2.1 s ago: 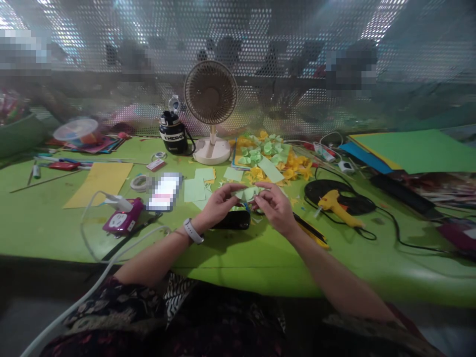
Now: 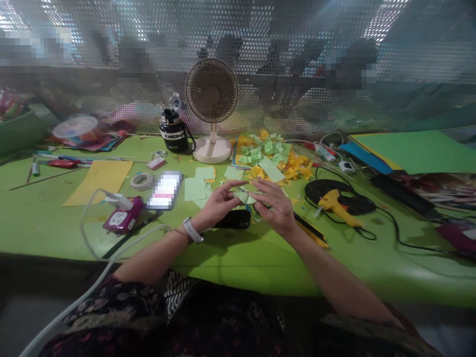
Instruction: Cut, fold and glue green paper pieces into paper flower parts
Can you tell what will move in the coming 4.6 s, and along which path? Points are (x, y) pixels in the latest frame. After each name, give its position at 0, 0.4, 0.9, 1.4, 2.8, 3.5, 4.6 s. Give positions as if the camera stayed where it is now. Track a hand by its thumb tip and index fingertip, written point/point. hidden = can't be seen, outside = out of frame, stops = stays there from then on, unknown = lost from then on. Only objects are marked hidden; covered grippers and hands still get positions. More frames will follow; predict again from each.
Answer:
right hand: (255, 200)/(246, 196) (254, 200)/(246, 195) (250, 207)/(243, 198) (255, 194)/(257, 187) (252, 199)/(247, 195) (251, 201)/(241, 192) (256, 199)/(253, 180)

